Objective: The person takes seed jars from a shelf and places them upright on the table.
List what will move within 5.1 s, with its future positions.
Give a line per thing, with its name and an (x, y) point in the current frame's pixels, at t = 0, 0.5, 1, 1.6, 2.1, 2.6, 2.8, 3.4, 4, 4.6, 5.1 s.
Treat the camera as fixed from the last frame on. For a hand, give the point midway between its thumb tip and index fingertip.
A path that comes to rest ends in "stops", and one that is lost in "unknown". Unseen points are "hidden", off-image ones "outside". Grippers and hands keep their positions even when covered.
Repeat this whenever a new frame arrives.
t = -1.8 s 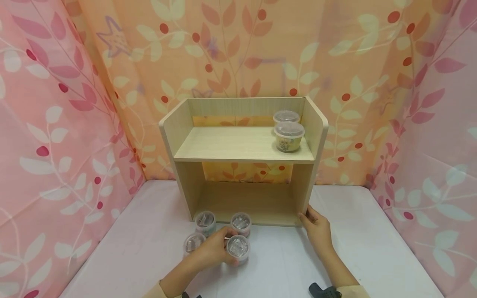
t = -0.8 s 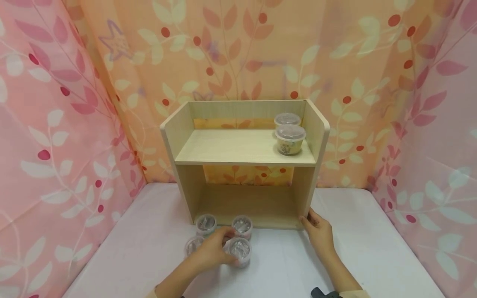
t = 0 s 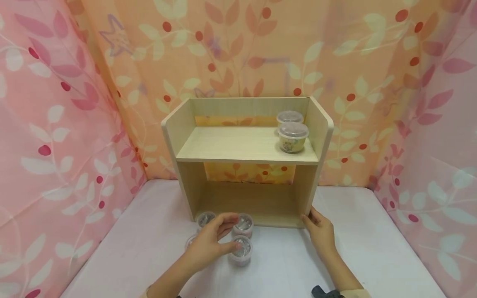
yellow-label seed jar with clear lid: (292, 137) (292, 137) (292, 137) (292, 137) (292, 137) (293, 137) (293, 137) (293, 138) (290, 137) (287, 167) (284, 200)
left hand: (238, 232) (248, 210) (264, 167) (272, 129) (280, 128) (286, 130) (288, 130) (291, 131) (287, 130) (282, 161) (282, 197)

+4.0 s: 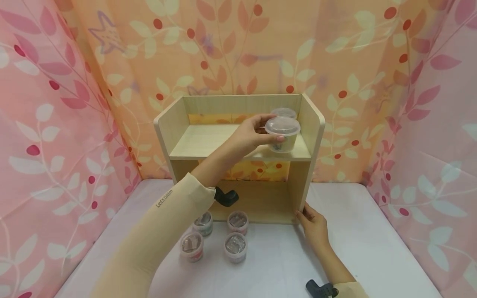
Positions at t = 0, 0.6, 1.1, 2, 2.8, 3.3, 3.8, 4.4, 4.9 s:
yellow-label seed jar with clear lid: (282, 134) (280, 164) (277, 197) (275, 214) (275, 223) (277, 225) stops
left hand: (280, 127) (274, 157) (274, 193) (274, 212) (274, 221) (277, 224) (277, 227) (278, 220) (288, 203)

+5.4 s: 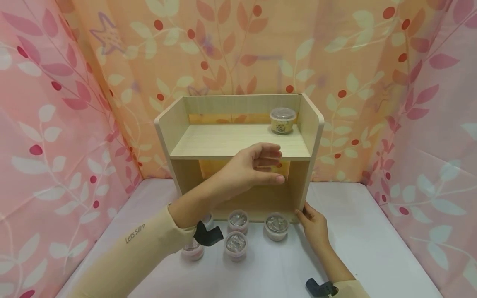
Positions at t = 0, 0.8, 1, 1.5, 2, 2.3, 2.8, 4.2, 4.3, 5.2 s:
yellow-label seed jar with clear lid: (282, 121) (282, 121) (282, 121) (282, 121) (283, 121) (283, 118) (278, 115) (269, 165) (268, 169) (267, 217)
left hand: (282, 164) (279, 105) (278, 106) (281, 114) (284, 115) (284, 110) (278, 107) (266, 161) (265, 166) (265, 214)

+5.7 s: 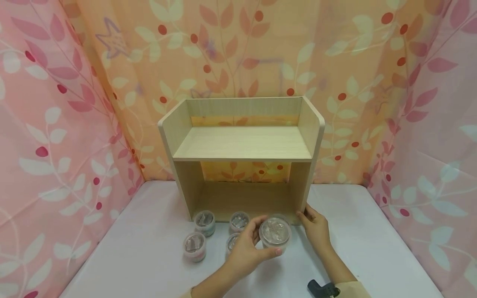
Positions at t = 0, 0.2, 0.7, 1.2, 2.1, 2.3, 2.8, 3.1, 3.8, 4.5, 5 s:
yellow-label seed jar with clear lid: (274, 235) (276, 239) (280, 246) (281, 250) (281, 254) stops
left hand: (274, 234) (276, 237) (280, 243) (280, 248) (280, 253) (281, 255) (281, 257) (281, 258) (282, 253) (275, 239) (235, 227)

